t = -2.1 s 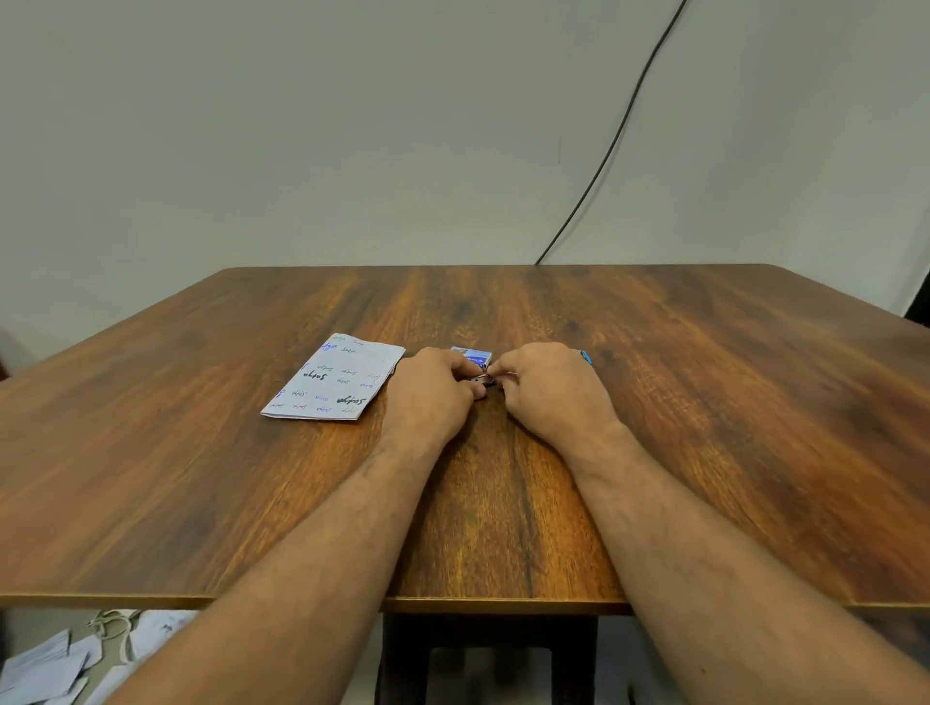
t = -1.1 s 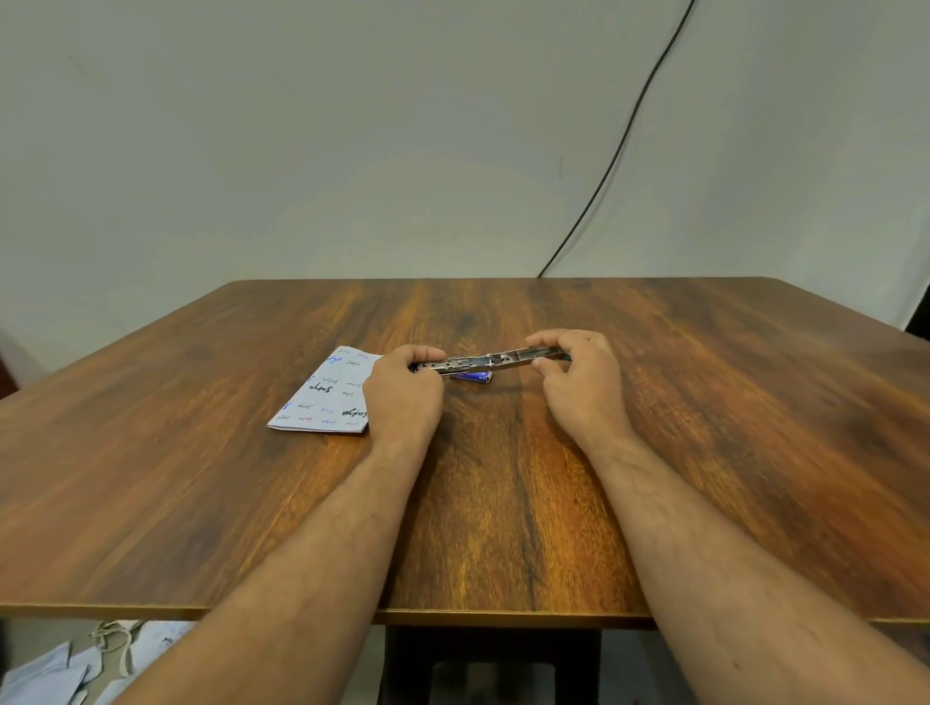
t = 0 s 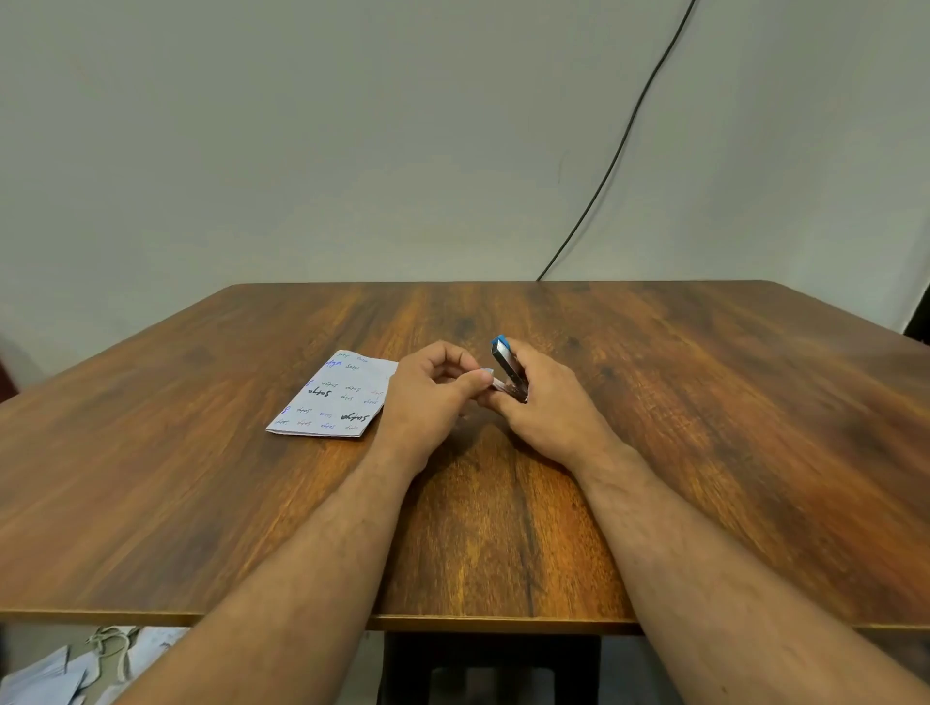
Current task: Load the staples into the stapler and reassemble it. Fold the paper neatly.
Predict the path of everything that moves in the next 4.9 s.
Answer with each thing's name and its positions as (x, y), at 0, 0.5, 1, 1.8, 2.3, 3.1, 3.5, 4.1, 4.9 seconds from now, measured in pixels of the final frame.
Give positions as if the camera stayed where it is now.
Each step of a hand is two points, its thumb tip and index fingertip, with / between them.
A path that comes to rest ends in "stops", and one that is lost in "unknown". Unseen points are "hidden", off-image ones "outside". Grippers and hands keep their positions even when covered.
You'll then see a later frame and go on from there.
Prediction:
blue and silver stapler: (511, 376) (509, 376) (499, 385) (475, 385) (491, 391) (493, 398) (494, 397) hidden hidden
white paper with handwriting: (336, 394) (336, 394) (336, 394) (336, 394) (336, 394) (369, 385) (413, 377) (465, 352) (494, 389)
left hand: (487, 377)/(477, 374) (481, 383)/(483, 367) (468, 383)/(478, 365) (422, 369)/(440, 347) (426, 370)/(444, 350) (425, 383)/(416, 370) (405, 396)/(359, 360) (436, 354)/(426, 337) (475, 371)/(477, 360)
right hand: (478, 393)/(492, 350) (481, 387)/(495, 368) (465, 399)/(474, 371) (449, 403)/(460, 367) (486, 394)/(486, 369) (483, 386)/(485, 372) (483, 385)/(483, 378) (500, 341)/(510, 335) (504, 371)/(494, 364)

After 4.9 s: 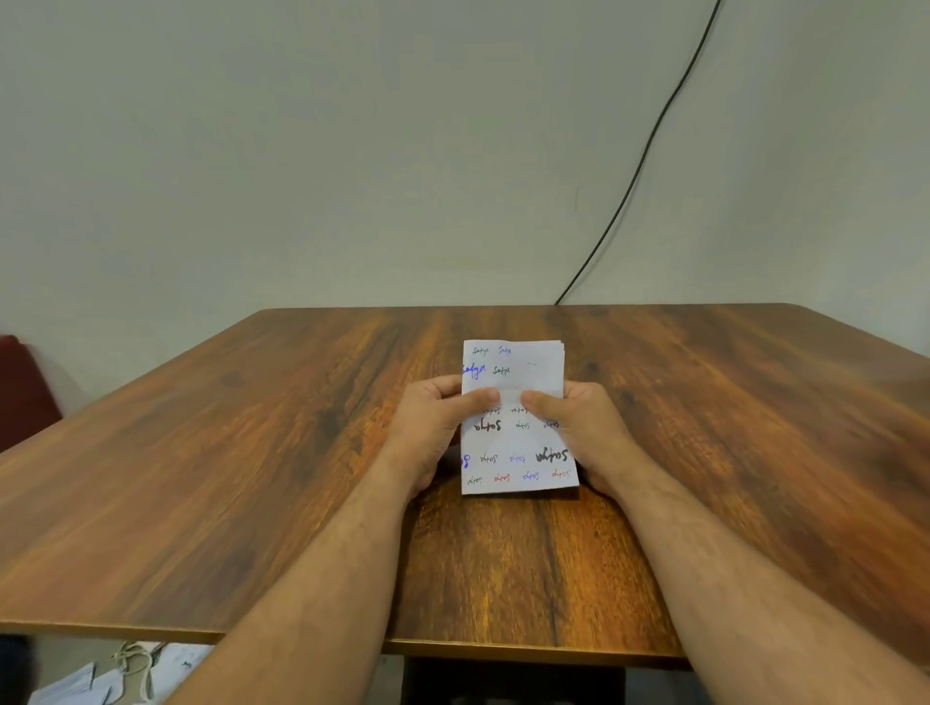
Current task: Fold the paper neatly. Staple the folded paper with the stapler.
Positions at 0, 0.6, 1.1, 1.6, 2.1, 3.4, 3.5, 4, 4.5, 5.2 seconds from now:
white paper with handwriting: (516, 417) (516, 408) (521, 431) (512, 432) (512, 428) (511, 424) (510, 425) (508, 438) (507, 400) (468, 376)
left hand: (497, 398)/(498, 387) (487, 400)/(495, 382) (497, 410)/(507, 396) (492, 412)/(491, 383) (495, 390)/(500, 407) (477, 384)/(486, 400) (478, 384)/(489, 396) (495, 405)/(492, 421) (483, 398)/(475, 380) (451, 390)/(469, 370)

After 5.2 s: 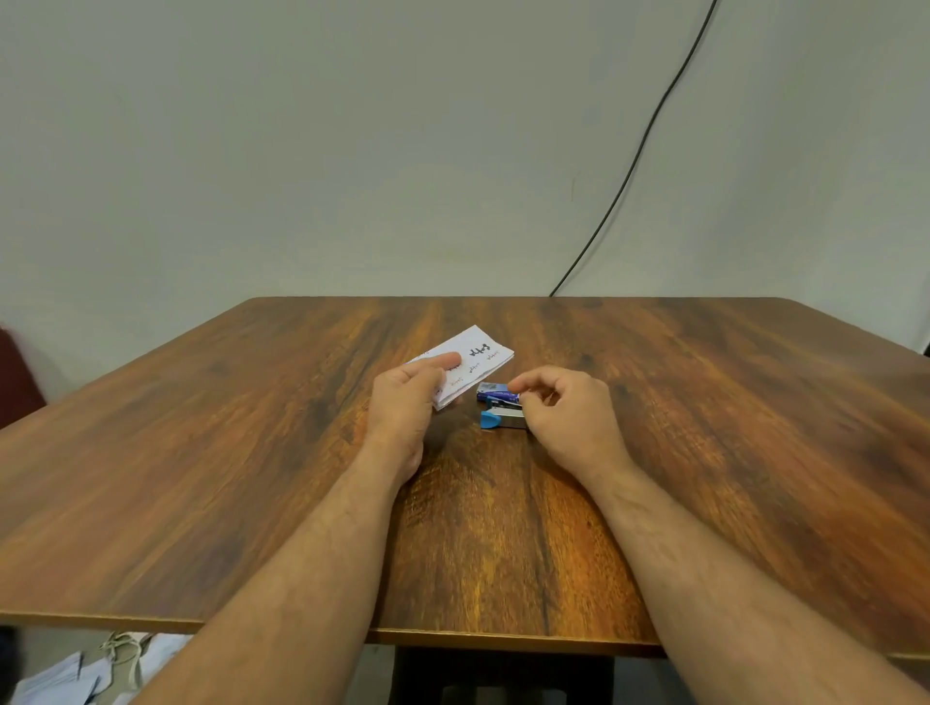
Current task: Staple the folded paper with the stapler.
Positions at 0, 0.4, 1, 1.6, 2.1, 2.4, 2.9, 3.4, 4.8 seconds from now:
white paper with handwriting: (462, 365) (467, 357) (472, 352) (491, 353) (494, 354) (499, 357) (501, 359) (488, 376) (483, 375)
left hand: (445, 380)/(463, 359) (455, 377)/(461, 352) (475, 392)/(468, 350) (487, 403)/(487, 352) (487, 403)/(486, 354) (487, 408)/(490, 358) (477, 389)/(493, 361) (459, 404)/(495, 375) (473, 386)/(489, 365)
right hand: (528, 391)/(508, 385) (497, 410)/(503, 388) (505, 378)/(493, 384) (497, 378)/(482, 397) (493, 373)/(483, 401) (488, 371)/(481, 412) (487, 383)/(485, 418) (493, 367)/(488, 398) (496, 365)/(489, 395)

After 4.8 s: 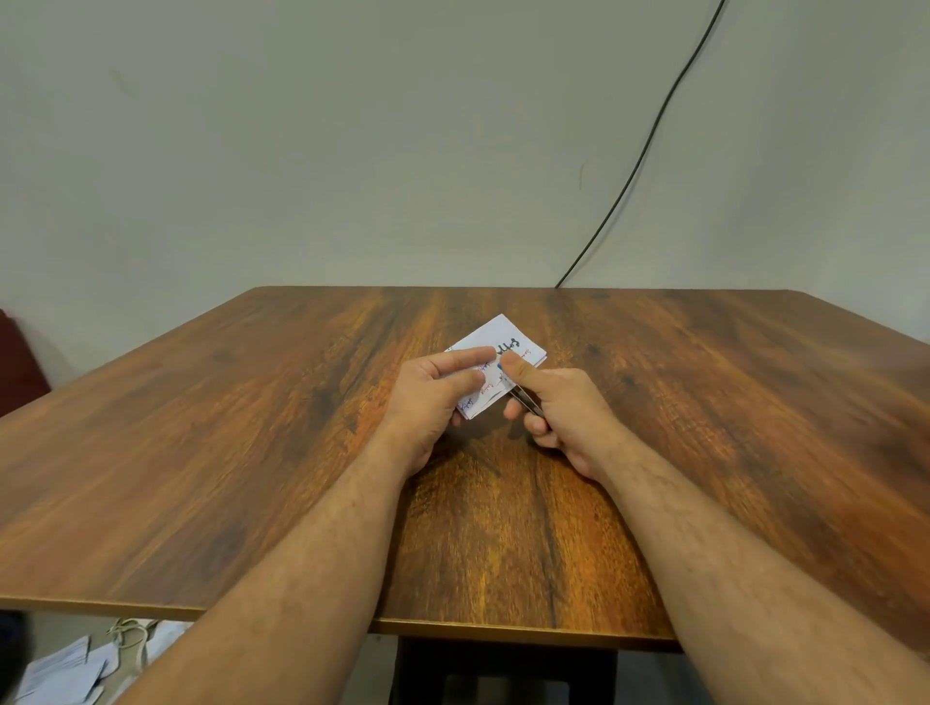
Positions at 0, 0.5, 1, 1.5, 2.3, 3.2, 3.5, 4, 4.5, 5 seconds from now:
blue and silver stapler: (523, 395) (529, 394) (528, 394) (528, 394) (527, 394) (536, 392) (551, 368) (551, 369) (549, 386) (544, 390)
white paper with handwriting: (490, 365) (477, 371) (474, 370) (474, 368) (476, 371) (475, 371) (483, 376) (500, 380) (424, 389) (382, 408)
left hand: (479, 376)/(495, 354) (485, 371)/(492, 365) (487, 376)/(482, 348) (492, 377)/(485, 343) (467, 370)/(479, 335) (467, 370)/(472, 335) (486, 383)/(477, 339) (520, 411)/(500, 360) (442, 402)/(408, 386) (462, 398)/(468, 389)
right hand: (502, 354)/(495, 385) (506, 350)/(499, 386) (510, 350)/(499, 386) (511, 350)/(500, 385) (512, 356)/(501, 381) (519, 347)/(506, 372) (517, 379)/(520, 367) (519, 386)/(521, 366) (521, 364)/(520, 370) (528, 376)/(530, 362)

